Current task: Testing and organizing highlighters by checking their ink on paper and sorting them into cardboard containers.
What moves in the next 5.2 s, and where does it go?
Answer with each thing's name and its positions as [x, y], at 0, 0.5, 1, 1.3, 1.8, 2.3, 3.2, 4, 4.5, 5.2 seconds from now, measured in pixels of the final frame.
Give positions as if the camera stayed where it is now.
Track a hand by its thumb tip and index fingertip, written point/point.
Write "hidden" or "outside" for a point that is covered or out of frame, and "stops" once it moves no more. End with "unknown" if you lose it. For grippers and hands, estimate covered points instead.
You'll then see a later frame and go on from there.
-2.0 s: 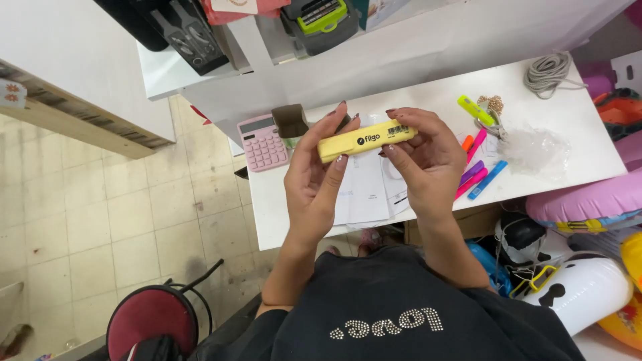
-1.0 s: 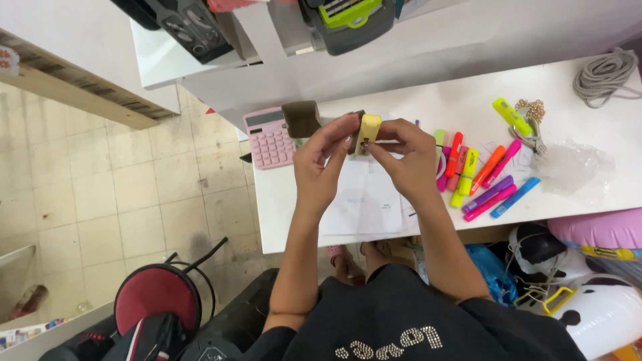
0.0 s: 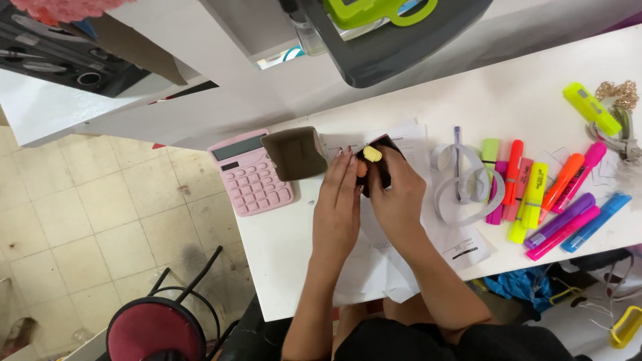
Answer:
left hand: [359, 184]/[355, 158] [354, 178]/[358, 157] [356, 177]/[366, 158] [355, 181]/[367, 162] [354, 180]/[367, 158] [361, 183]/[373, 163] [458, 227]/[477, 219] [536, 262]/[557, 254] [544, 266]/[563, 256] [517, 235]/[532, 214]
right hand: [371, 161]/[375, 151] [369, 174]/[374, 151] [372, 167]/[375, 172] [374, 163]/[370, 157] [375, 171]/[372, 145] [381, 171]/[384, 142] [489, 216]/[496, 209] [574, 265]/[590, 259] [578, 270]/[593, 264] [525, 217]/[537, 205]

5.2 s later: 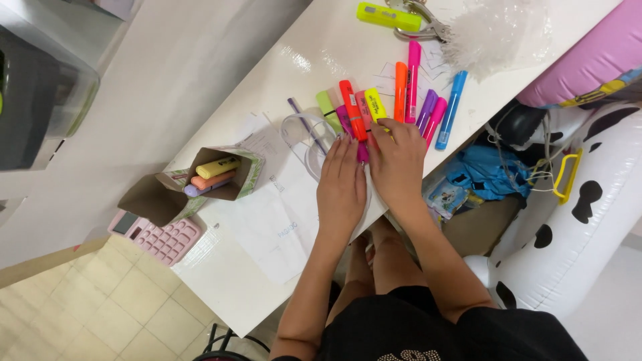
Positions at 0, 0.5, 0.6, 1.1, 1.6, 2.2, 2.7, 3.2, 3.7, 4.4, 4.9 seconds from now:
chunky red-orange highlighter: [353, 110] [353, 110] [353, 110] [350, 108] [350, 107] [334, 132] [316, 139] [229, 181] [192, 231] [161, 225] [147, 227]
left hand: [360, 163]/[357, 140] [360, 160]/[358, 136] [360, 160]/[357, 136] [355, 161]/[353, 137] [347, 164]/[346, 142] [332, 164]/[329, 136] [323, 172]/[311, 145] [258, 210]/[241, 184] [190, 248]/[168, 223] [174, 246]/[143, 234] [164, 236]/[123, 236]
right hand: [370, 141]/[371, 126] [369, 134]/[368, 117] [364, 133]/[358, 118] [359, 141]/[358, 119] [357, 135]/[361, 122] [348, 168]/[350, 156] [328, 176]/[329, 172] [254, 206]/[248, 207] [213, 246]/[204, 243] [176, 238]/[163, 236] [148, 228]/[131, 228]

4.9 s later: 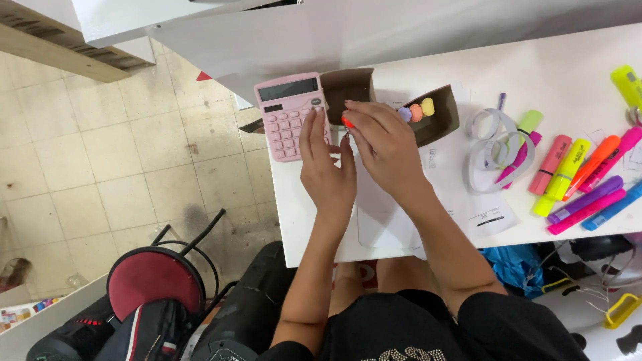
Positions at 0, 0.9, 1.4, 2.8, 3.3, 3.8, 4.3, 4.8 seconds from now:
chunky red-orange highlighter: [348, 121] [349, 143] [356, 161] stops
cardboard container: [348, 93] [366, 121] [374, 138] [378, 148] stops
left hand: [340, 139]/[319, 114] [351, 163]/[335, 137] [357, 179]/[341, 155] [420, 189]/[428, 182] [528, 204]/[538, 190] [581, 212]/[586, 187] [620, 200]/[596, 174] [608, 198]/[586, 171]
right hand: [351, 124]/[343, 113] [350, 153]/[344, 128] [360, 169]/[357, 146] [469, 175]/[475, 167] [539, 190]/[549, 181] [598, 194]/[615, 185] [577, 181]/[598, 175] [577, 178]/[598, 172]

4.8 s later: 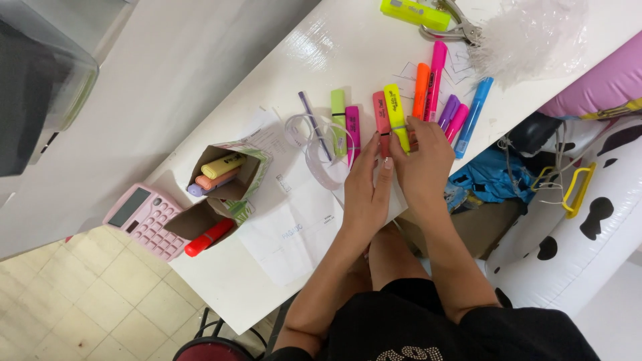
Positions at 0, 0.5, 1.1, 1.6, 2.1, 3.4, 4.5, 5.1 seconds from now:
neon yellow highlighter: [397, 117] [360, 135] [297, 180] [249, 217] [213, 226] [208, 230] [208, 232] [204, 240]
left hand: [389, 160]/[378, 133] [369, 182]/[347, 145] [289, 228]/[262, 204] [242, 257]/[211, 244] [198, 278]/[173, 270] [181, 265]/[169, 257] [194, 265]/[177, 258] [197, 264]/[168, 260]
right hand: [393, 132]/[405, 118] [370, 159]/[368, 139] [293, 202]/[288, 186] [233, 242]/[231, 230] [197, 251]/[190, 228] [208, 243]/[182, 233] [192, 238]/[188, 202] [202, 239]/[183, 239]

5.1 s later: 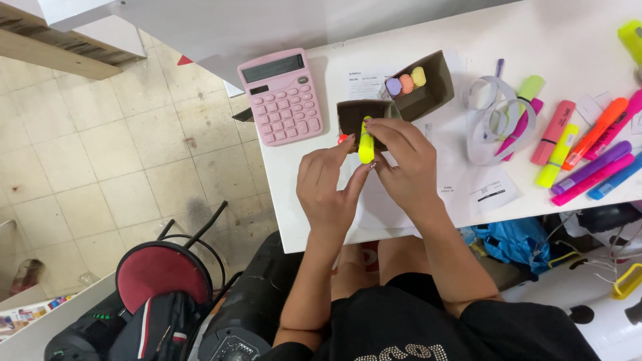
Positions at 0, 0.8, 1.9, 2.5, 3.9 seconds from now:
neon yellow highlighter: [367, 142] [358, 145] [355, 140] stops
left hand: [372, 159]/[352, 139] [355, 153]/[347, 133] [360, 153]/[355, 139] [418, 154]/[421, 148] [564, 188]/[568, 169]
right hand: [368, 140]/[366, 128] [360, 153]/[347, 130] [365, 154]/[366, 121] [419, 151]/[427, 128] [561, 172]/[574, 165]

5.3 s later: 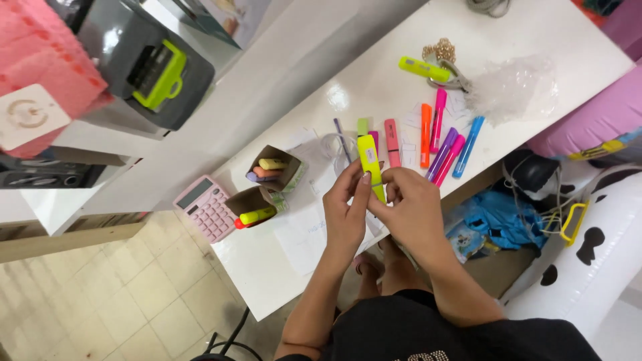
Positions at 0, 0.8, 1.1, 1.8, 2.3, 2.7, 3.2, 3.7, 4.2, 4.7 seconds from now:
neon yellow highlighter: [372, 168] [277, 260] [251, 325] [293, 287] [236, 286] [229, 285] [246, 268] [268, 289] [292, 300] [246, 296]
left hand: [366, 176]/[368, 154] [283, 294]/[242, 249] outside/[119, 335] outside/[272, 307] outside/[159, 324] [163, 347]/[135, 316] [198, 345]/[177, 310] outside/[244, 320] outside/[269, 336] outside/[239, 343]
right hand: [364, 189]/[380, 184] [302, 302]/[294, 277] [304, 336]/[287, 317] [292, 307]/[280, 243] [232, 307]/[206, 280] [238, 296]/[217, 271] [251, 275]/[248, 240] [248, 307]/[240, 283] [271, 310]/[265, 289] [243, 325]/[227, 294]

